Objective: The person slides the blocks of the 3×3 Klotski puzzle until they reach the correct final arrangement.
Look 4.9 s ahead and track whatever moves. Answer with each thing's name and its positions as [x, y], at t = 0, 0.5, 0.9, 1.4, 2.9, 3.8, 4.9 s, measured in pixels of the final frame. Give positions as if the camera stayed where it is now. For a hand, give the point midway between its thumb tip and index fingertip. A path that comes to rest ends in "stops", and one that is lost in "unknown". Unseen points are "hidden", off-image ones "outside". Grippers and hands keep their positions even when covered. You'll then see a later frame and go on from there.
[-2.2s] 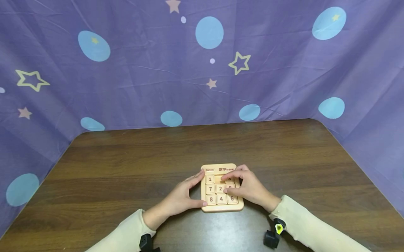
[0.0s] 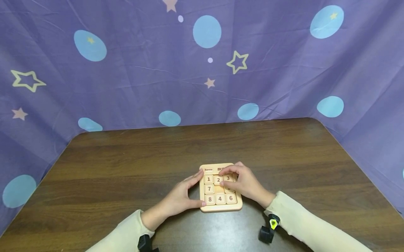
right hand: [216, 180] [216, 179] [216, 179] [217, 178] [219, 198] unknown

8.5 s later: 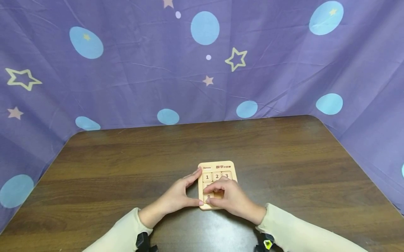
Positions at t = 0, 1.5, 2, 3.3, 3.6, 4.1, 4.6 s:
wooden number 8 tile: [208, 198] [209, 197] [210, 197] [219, 197] stops
right hand: [200, 197] [200, 199] [200, 200] [210, 198] [211, 199] [212, 198] [210, 193]

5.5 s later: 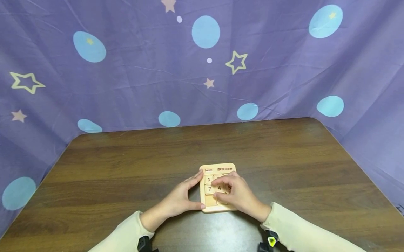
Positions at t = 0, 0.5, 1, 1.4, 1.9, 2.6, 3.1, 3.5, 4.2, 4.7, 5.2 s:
wooden number 7 tile: [210, 189] [209, 190] [210, 192] [210, 195] [210, 198] stops
right hand: [209, 190] [209, 190] [209, 192] [209, 193] [209, 197] [213, 195] [221, 188] stops

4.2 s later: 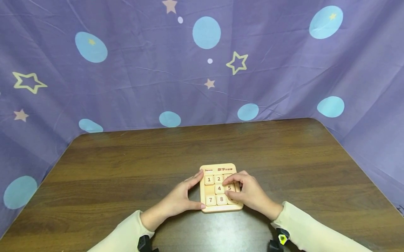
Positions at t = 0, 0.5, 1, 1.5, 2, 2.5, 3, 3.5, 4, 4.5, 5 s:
wooden number 4 tile: [219, 189] [219, 189] [219, 189] [217, 189] [216, 189] [215, 189] [214, 189] [211, 189] stops
right hand: [220, 190] [220, 190] [220, 190] [218, 189] [217, 189] [216, 189] [215, 189] [212, 189] [211, 189] [215, 190] [226, 189]

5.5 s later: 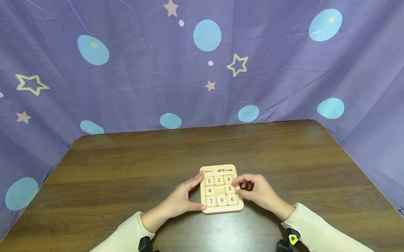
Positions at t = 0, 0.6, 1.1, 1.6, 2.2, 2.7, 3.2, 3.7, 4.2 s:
wooden number 5 tile: [230, 189] [230, 189] [230, 189] [228, 189] [224, 190] [222, 190] stops
right hand: [231, 189] [230, 188] [230, 188] [229, 189] [226, 189] [223, 190] [222, 191] [222, 191] [228, 196]

